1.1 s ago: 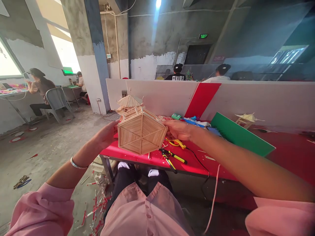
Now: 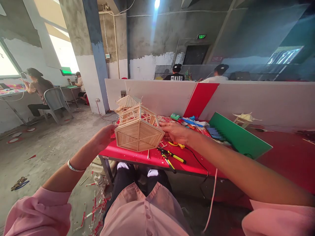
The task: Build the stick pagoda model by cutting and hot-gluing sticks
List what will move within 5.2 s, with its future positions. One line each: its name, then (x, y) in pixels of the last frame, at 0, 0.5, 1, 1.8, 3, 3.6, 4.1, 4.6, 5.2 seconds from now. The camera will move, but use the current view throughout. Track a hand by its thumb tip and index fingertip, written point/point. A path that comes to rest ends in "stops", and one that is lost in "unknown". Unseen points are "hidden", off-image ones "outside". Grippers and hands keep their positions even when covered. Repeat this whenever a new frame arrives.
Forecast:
hexagonal stick pagoda base: (139, 129) (137, 124) (136, 122) (134, 129) (130, 138) (131, 138) (130, 138) (127, 137) (127, 136)
left hand: (118, 126)/(120, 127) (117, 128)/(121, 129) (118, 131)/(120, 130) (121, 137)/(121, 136) (116, 146)/(117, 143) (117, 145)/(117, 141) (116, 145)/(116, 142) (116, 145)/(116, 144) (119, 140)/(116, 137)

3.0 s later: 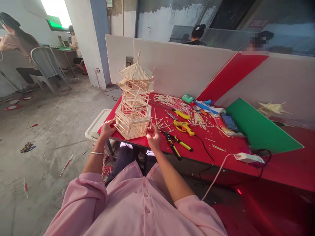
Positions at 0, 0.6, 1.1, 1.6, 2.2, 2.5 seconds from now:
hexagonal stick pagoda base: (133, 119) (134, 119) (134, 119) (130, 117) (130, 116) (128, 114)
black and yellow cutting pliers: (174, 143) (174, 143) (174, 143) (174, 143) (172, 139) (184, 140)
left hand: (117, 126)/(118, 122) (118, 124)/(118, 121) (117, 125)/(117, 121) (116, 124)/(117, 124) (120, 119)/(117, 116) (118, 117)/(116, 115)
right hand: (149, 134)/(153, 122) (150, 135)/(153, 122) (149, 134)/(152, 122) (151, 136)/(152, 123) (170, 144)/(172, 136) (183, 144)/(184, 138)

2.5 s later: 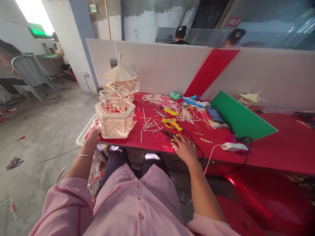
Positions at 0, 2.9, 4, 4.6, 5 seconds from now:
hexagonal stick pagoda base: (115, 117) (122, 120) stops
black and yellow cutting pliers: (173, 138) (179, 143) stops
left hand: (105, 121)/(103, 119) (103, 132)/(105, 129) unknown
right hand: (172, 142)/(173, 135) (137, 133)/(136, 134) (133, 137)/(131, 135) (135, 134)/(133, 132) (135, 134)/(133, 134)

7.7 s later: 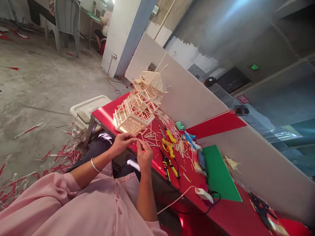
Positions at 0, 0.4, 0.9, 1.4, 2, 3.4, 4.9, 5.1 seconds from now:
left hand: (138, 138)/(136, 140) (138, 140)/(135, 143) (138, 142)/(134, 147) (138, 143)/(135, 148) (137, 141)/(140, 140) (136, 134)/(140, 134) (150, 93)/(149, 97) (150, 90)/(148, 92)
right hand: (138, 142)/(135, 138) (139, 141)/(135, 141) (137, 145)/(134, 144) (150, 141)/(144, 147) (158, 138)/(156, 138) (158, 131)/(156, 131) (153, 103)/(153, 109) (153, 103)/(153, 110)

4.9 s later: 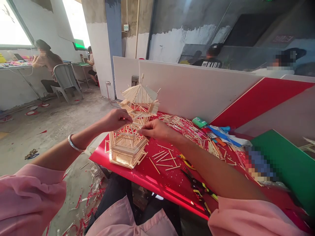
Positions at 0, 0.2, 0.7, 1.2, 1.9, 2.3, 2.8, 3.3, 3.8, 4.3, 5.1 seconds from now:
thin wooden stick: (135, 127) (134, 125) (133, 125) (131, 126) (132, 128) (133, 126) (148, 136) (145, 142) (135, 129) (133, 128) (131, 129)
left hand: (130, 121)/(132, 124) (128, 118)/(130, 120) (129, 120)/(131, 121) (127, 122)/(131, 123) (126, 122)/(131, 124) (125, 118)/(130, 117) (148, 142)/(146, 145) (141, 135)/(135, 143) (130, 120)/(132, 122) (128, 121)/(131, 123) (127, 122)/(131, 123)
right hand: (137, 131)/(141, 137) (137, 132)/(142, 138) (133, 131)/(141, 137) (128, 131)/(139, 136) (136, 136)/(137, 142) (138, 140)/(140, 145) (153, 128)/(151, 116) (148, 145)/(151, 153) (136, 133)/(140, 143) (133, 134)/(135, 144) (128, 134)/(133, 144)

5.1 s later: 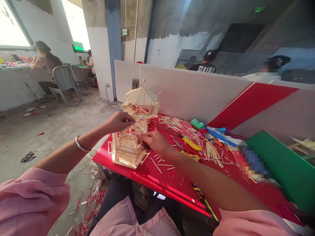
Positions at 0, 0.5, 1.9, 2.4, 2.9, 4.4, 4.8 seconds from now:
thin wooden stick: (136, 129) (136, 130) (136, 131) (136, 131) (136, 131) (142, 123) (142, 123)
right hand: (134, 135)/(139, 144) (136, 135)/(137, 142) (138, 136)/(135, 142) (137, 136)/(135, 142) (138, 136)/(135, 142) (150, 125)/(148, 127) (151, 125)/(149, 126)

